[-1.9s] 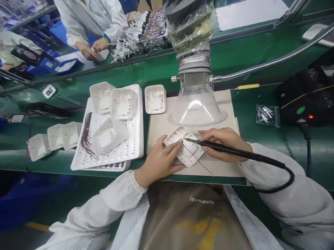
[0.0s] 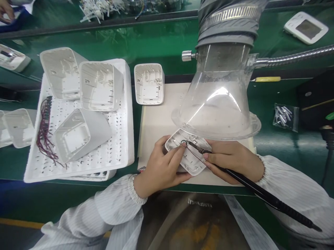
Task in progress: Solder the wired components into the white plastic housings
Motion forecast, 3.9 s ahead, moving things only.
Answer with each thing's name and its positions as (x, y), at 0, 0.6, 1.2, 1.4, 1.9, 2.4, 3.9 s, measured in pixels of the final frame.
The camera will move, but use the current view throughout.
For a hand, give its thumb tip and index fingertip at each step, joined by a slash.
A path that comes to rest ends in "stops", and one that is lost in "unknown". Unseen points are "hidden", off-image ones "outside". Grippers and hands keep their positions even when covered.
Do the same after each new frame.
black soldering iron: (234, 174) (231, 177) (237, 167) (241, 162) (226, 170) (226, 170) (253, 158)
white plastic housing: (188, 151) (188, 151) (189, 150) (190, 149) (188, 145) (188, 146) (193, 145)
left hand: (194, 171)/(194, 146) (193, 170)/(191, 146) (195, 177)/(190, 147) (195, 179)/(187, 146) (194, 179)/(189, 137) (195, 179)/(190, 137) (196, 177)/(188, 135)
right hand: (207, 161)/(205, 165) (207, 162)/(208, 170) (214, 160)/(217, 166) (218, 161)/(221, 162) (203, 167)/(202, 165) (201, 164)/(203, 165) (225, 154)/(224, 154)

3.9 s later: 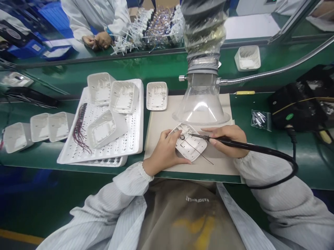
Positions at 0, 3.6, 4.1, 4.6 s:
black soldering iron: (225, 141) hidden hidden (220, 135)
white plastic housing: (189, 142) (105, 64) stops
left hand: (190, 166)/(184, 130) (82, 103)/(93, 98) (82, 103)/(88, 96) (89, 131)/(96, 125)

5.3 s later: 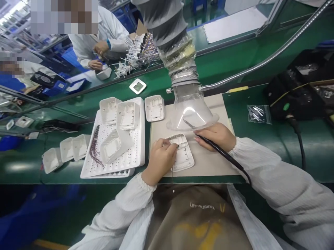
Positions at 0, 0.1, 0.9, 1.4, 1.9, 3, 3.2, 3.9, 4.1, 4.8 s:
black soldering iron: (211, 143) (212, 144) (217, 149) (210, 155) (212, 158) (211, 162) (212, 163) (209, 164) (207, 165) (211, 147)
white plastic housing: (181, 153) (184, 152) (186, 148) (183, 147) (184, 147) (184, 147) (184, 147) (183, 147) (183, 147) (186, 148)
small component with thin wire: (173, 164) (175, 159) (180, 155) (180, 155) (181, 156) (182, 155) (182, 155) (183, 156) (182, 156) (177, 153)
left hand: (173, 148)/(176, 148) (176, 152)/(179, 152) (193, 167)/(187, 150) (194, 165)/(188, 149) (195, 164)/(187, 150) (195, 164)/(188, 150) (195, 162)/(187, 151) (195, 163)/(186, 151) (195, 163)/(187, 151) (190, 161)/(185, 138)
right hand: (196, 139)/(194, 134) (196, 139)/(195, 134) (202, 147)/(205, 151) (196, 148)/(202, 156) (198, 150)/(203, 158) (192, 152)/(201, 158) (192, 153)/(200, 158) (192, 154)/(199, 159) (191, 154)/(197, 159) (197, 147)/(202, 150)

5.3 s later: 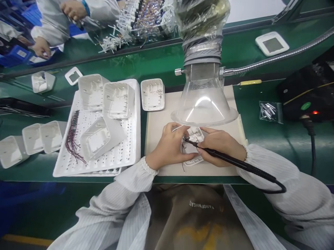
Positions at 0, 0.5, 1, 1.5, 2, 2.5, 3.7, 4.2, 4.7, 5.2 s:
black soldering iron: (217, 153) (217, 156) (220, 156) (219, 154) (234, 138) (236, 139) hidden hidden (230, 127) (232, 135)
white plastic housing: (191, 145) (190, 144) (192, 144) (192, 145) (194, 154) (155, 132) (64, 62) stops
white plastic housing: (118, 100) (118, 100) (118, 100) (118, 100) (118, 100) (118, 100) (121, 116) (178, 154) stops
small component with thin wire: (182, 149) (182, 151) (182, 150) (183, 151) (198, 165) (162, 129) hidden hidden hidden hidden
left hand: (197, 155)/(192, 129) (197, 153)/(193, 128) (197, 152)/(192, 127) (197, 153)/(192, 126) (181, 173)/(188, 154) (149, 143)/(138, 140) (114, 91)/(127, 90) unknown
right hand: (200, 148)/(206, 155) (200, 149)/(206, 155) (201, 149)/(208, 156) (202, 147)/(210, 156) (217, 132)/(215, 129) (219, 131)/(217, 128) unknown

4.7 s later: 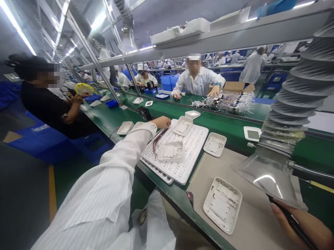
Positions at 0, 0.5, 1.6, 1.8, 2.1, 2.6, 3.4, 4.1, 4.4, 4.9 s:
black soldering iron: (290, 219) (293, 227) (287, 222) (286, 222) (285, 223) (288, 231) (292, 232) (301, 231) (294, 228) (293, 228)
white plastic housing: (223, 204) (223, 204) (223, 204) (223, 204) (223, 204) (223, 197) (231, 205) (258, 199) (256, 197) (255, 196)
small component with thin wire: hidden hidden hidden (186, 162) (220, 190) (223, 193) (224, 210) (253, 215) (261, 216) (265, 217)
right hand: (270, 207)/(268, 201) (272, 206)/(270, 202) (268, 204)/(264, 199) (267, 205)/(264, 200) (265, 206)/(265, 202) (265, 208)/(264, 205) (268, 209)/(267, 206) (278, 211)/(274, 208) (273, 208)/(267, 206) (269, 207)/(266, 209)

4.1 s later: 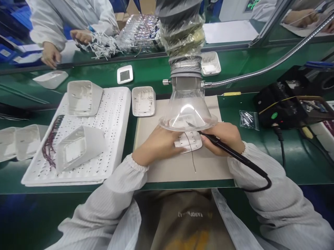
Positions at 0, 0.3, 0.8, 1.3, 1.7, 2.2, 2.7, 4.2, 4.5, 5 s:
black soldering iron: (217, 142) (214, 142) (214, 142) (214, 142) (213, 142) (213, 143) (213, 143) (208, 143) stops
small component with thin wire: (191, 149) (197, 145) (199, 144) (199, 145) (199, 146) (199, 146) (199, 145) (201, 151) stops
left hand: (186, 147)/(190, 130) (190, 149)/(191, 129) (192, 147)/(190, 130) (192, 147)/(193, 128) (192, 147)/(193, 128) (192, 148)/(192, 127) (192, 148)/(192, 127) (192, 155)/(189, 116) (192, 154)/(187, 117) (192, 151)/(188, 119)
right hand: (202, 137)/(199, 137) (200, 136)/(196, 137) (198, 137)/(196, 139) (197, 136)/(195, 139) (196, 136)/(195, 139) (196, 136)/(196, 140) (195, 136)/(195, 139) (192, 139)/(192, 139) (192, 137)/(192, 140) (194, 136)/(193, 140)

